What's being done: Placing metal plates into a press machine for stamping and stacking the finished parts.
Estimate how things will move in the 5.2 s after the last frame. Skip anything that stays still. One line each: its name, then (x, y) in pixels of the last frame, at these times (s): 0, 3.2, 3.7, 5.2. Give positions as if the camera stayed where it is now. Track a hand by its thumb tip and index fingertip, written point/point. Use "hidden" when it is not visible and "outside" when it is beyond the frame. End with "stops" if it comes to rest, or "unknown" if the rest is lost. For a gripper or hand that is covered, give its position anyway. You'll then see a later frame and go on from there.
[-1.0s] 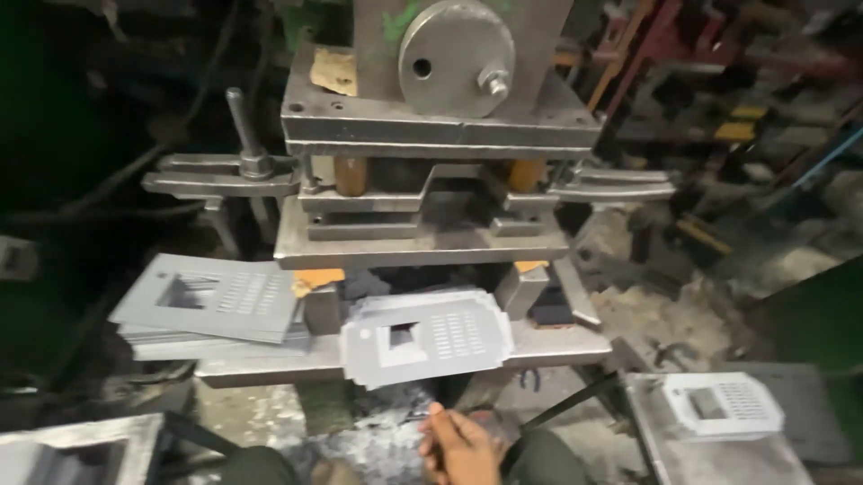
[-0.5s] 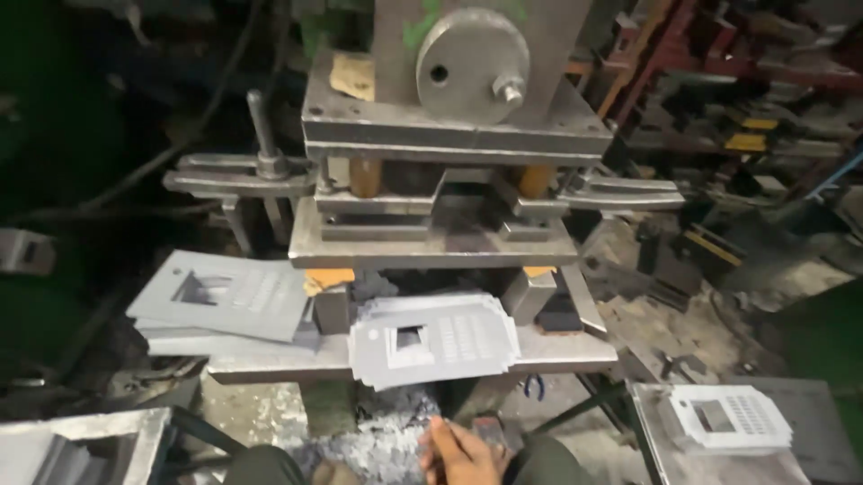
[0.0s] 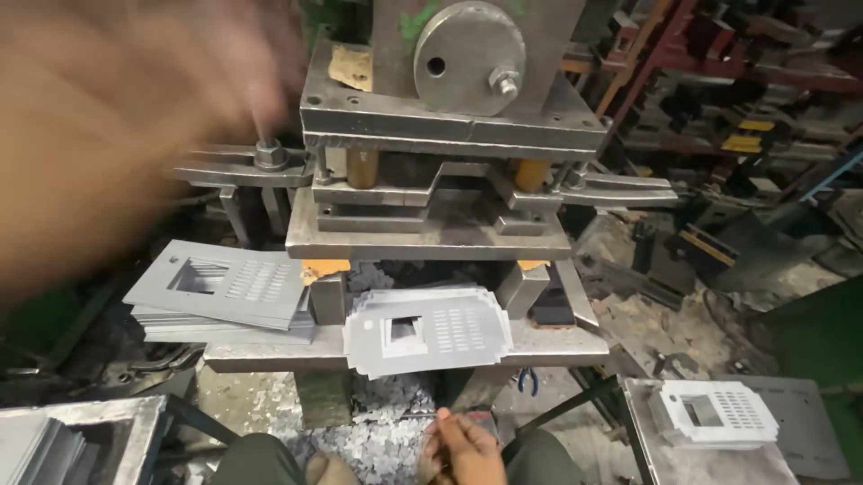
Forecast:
grey slotted metal plate: (218, 284) (216, 296) (252, 330) (462, 197)
left hand: (275, 263)/(262, 181) (200, 346)/(188, 317) (230, 412)/(225, 365) (281, 389)/(257, 289)

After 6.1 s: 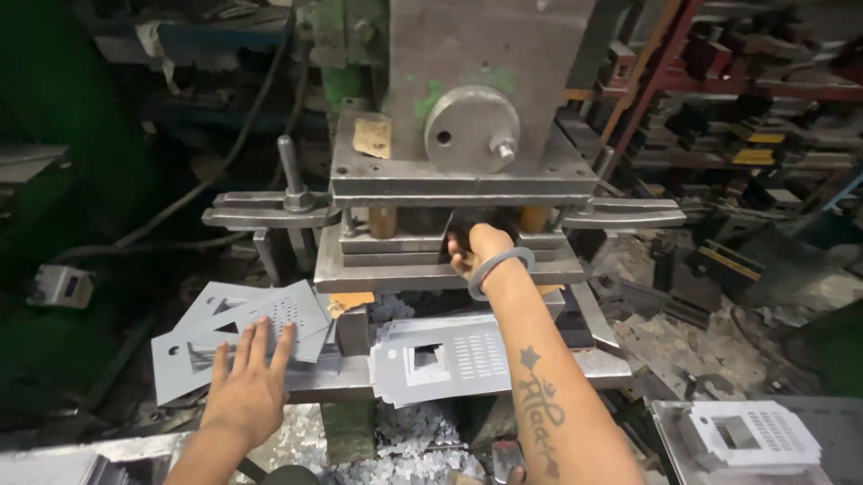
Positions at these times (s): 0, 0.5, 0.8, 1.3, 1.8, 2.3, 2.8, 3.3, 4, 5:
grey slotted metal plate: (462, 229) (460, 349) (446, 354) (446, 354) (446, 354) (446, 354) (446, 354) (446, 354) (446, 354) hidden
grey slotted metal plate: (240, 337) (223, 344) (396, 357) (460, 247) (467, 224) (465, 224) (465, 224) (467, 223) (450, 251) (439, 361)
left hand: (276, 390)/(282, 324) (240, 354)/(279, 319) (363, 377)/(389, 338) (286, 375)/(276, 297) (262, 380)/(280, 312) (259, 385)/(277, 314) (258, 378)/(279, 315) (257, 377)/(279, 314) (256, 366)/(276, 308) (219, 370)/(222, 328)
right hand: (467, 229)/(457, 231) (488, 378)/(475, 389) (443, 374)/(422, 358) (510, 257)/(502, 264) (461, 237)/(452, 248) (466, 241)/(459, 235) (464, 237)/(459, 236) (468, 238)/(459, 235) (479, 258)/(474, 264) (430, 428)/(416, 439)

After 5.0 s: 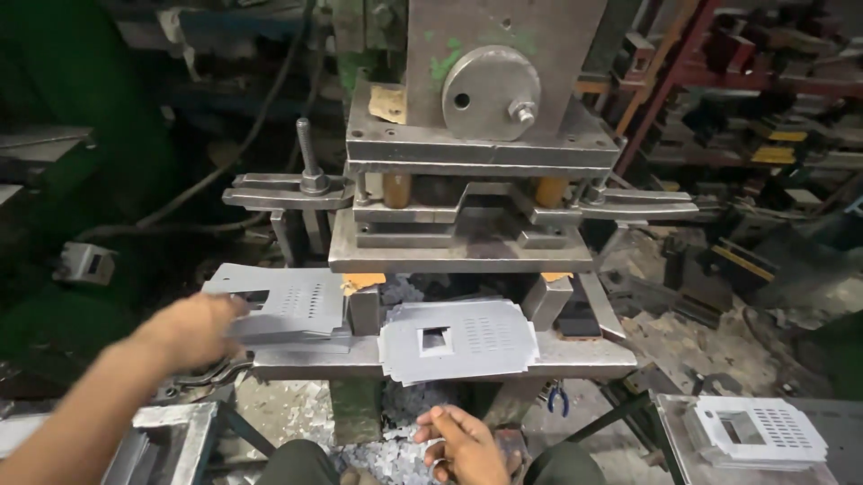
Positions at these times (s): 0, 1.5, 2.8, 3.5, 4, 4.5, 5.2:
grey slotted metal plate: (267, 299) (434, 297) (474, 207) (473, 205) (476, 207) (460, 315) (450, 322)
grey slotted metal plate: hidden (266, 293) (266, 293) (266, 293) (266, 293) (268, 294) (305, 402)
left hand: (236, 348)/(238, 309) (310, 345)/(314, 311) (291, 367)/(283, 301) (291, 366)/(284, 300) (284, 364)/(283, 300) (228, 324)/(247, 304) (252, 470)/(255, 432)
right hand: (440, 410)/(426, 421) (467, 321)/(452, 324) (477, 224)/(465, 223) (473, 219)/(473, 222) (485, 220)/(480, 213) (497, 358)/(484, 370) (411, 451)/(392, 443)

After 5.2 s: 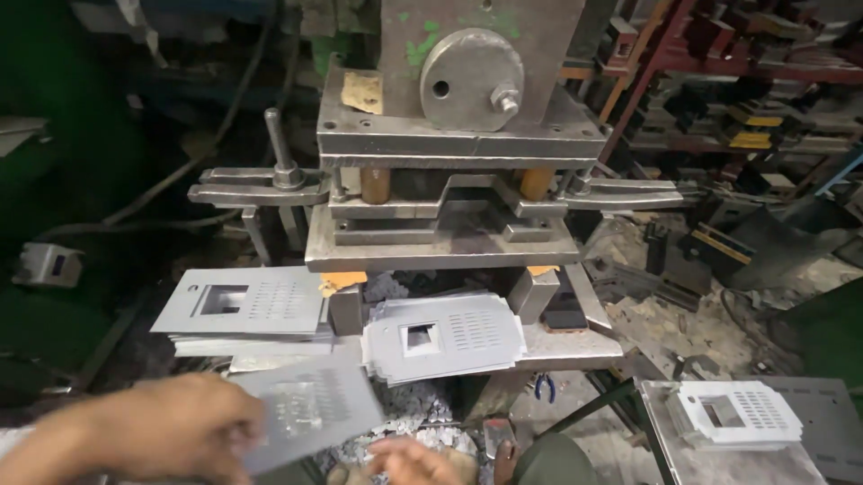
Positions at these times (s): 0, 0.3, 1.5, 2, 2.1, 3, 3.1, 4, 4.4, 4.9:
grey slotted metal plate: (290, 415) (400, 355) (469, 212) (462, 207) (464, 207) (447, 306) (442, 327) (428, 334) stops
grey slotted metal plate: (243, 300) (243, 300) (243, 300) (243, 300) (243, 300) (243, 300) (244, 298) (394, 340) (457, 317) (476, 215)
left hand: outside/(237, 447) (315, 419)/(324, 335) (264, 400)/(254, 302) (264, 409)/(251, 303) (266, 407)/(252, 303) (229, 327)/(235, 308) (224, 327)/(231, 317) (361, 386)/(364, 371) (329, 401)/(313, 321) (274, 379)/(260, 294)
right hand: (402, 458)/(382, 449) (436, 376)/(435, 362) (481, 220)/(476, 214) (469, 219)/(462, 213) (469, 226)/(460, 217) (493, 339)/(479, 356) (484, 364)/(472, 378) (451, 411)/(424, 409) (488, 331)/(478, 324) (456, 233)/(447, 239)

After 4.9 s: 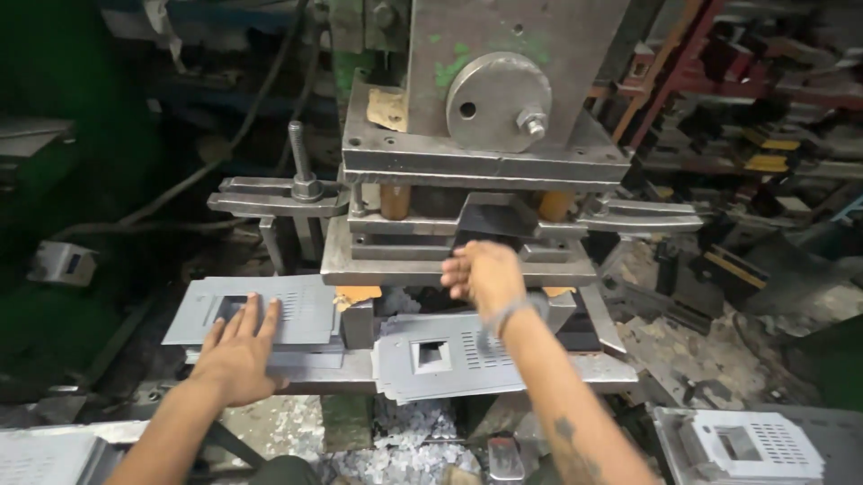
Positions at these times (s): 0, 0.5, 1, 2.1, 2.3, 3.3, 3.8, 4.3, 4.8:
grey slotted metal plate: (488, 229) (480, 218) (477, 222) (472, 225) (469, 305) (456, 354) stops
grey slotted metal plate: (251, 310) (251, 310) (251, 310) (251, 310) (251, 310) (207, 319) (296, 357) (465, 266) (473, 241)
left hand: (278, 386)/(268, 300) (280, 385)/(267, 298) (280, 388)/(267, 301) (281, 384)/(265, 298) (281, 383)/(265, 303) (190, 380)/(215, 336) (262, 403)/(305, 357) (274, 378)/(265, 313) (266, 390)/(245, 314)
right hand: (467, 245)/(458, 252) (483, 234)/(478, 226) (473, 236)/(466, 231) (483, 237)/(479, 246) (499, 336)/(488, 343) (461, 440)/(456, 456) (430, 398)/(406, 399) (518, 274)/(503, 272) (525, 259)/(518, 262)

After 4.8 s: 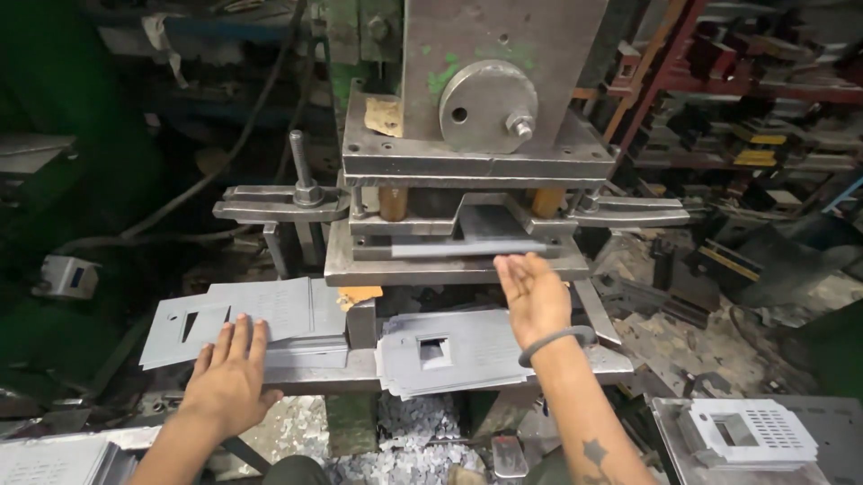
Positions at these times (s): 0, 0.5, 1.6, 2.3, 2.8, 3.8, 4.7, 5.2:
grey slotted metal plate: (472, 245) (474, 223) (476, 226) (472, 223) (472, 319) hidden hidden hidden
grey slotted metal plate: (227, 322) (227, 322) (227, 322) (227, 322) (261, 328) (478, 266) (475, 226) (480, 227)
left hand: (277, 396)/(255, 324) (277, 395)/(254, 324) (267, 392)/(254, 324) (268, 388)/(253, 325) (251, 379)/(244, 339) (309, 363)/(288, 302) (270, 395)/(251, 321) (271, 395)/(253, 321)
right hand: (523, 262)/(516, 265) (471, 236)/(460, 245) (471, 229)/(468, 235) (477, 232)/(466, 231) (507, 350)/(498, 358) (542, 280)/(531, 280) (481, 234)/(472, 234) (472, 235)/(463, 237)

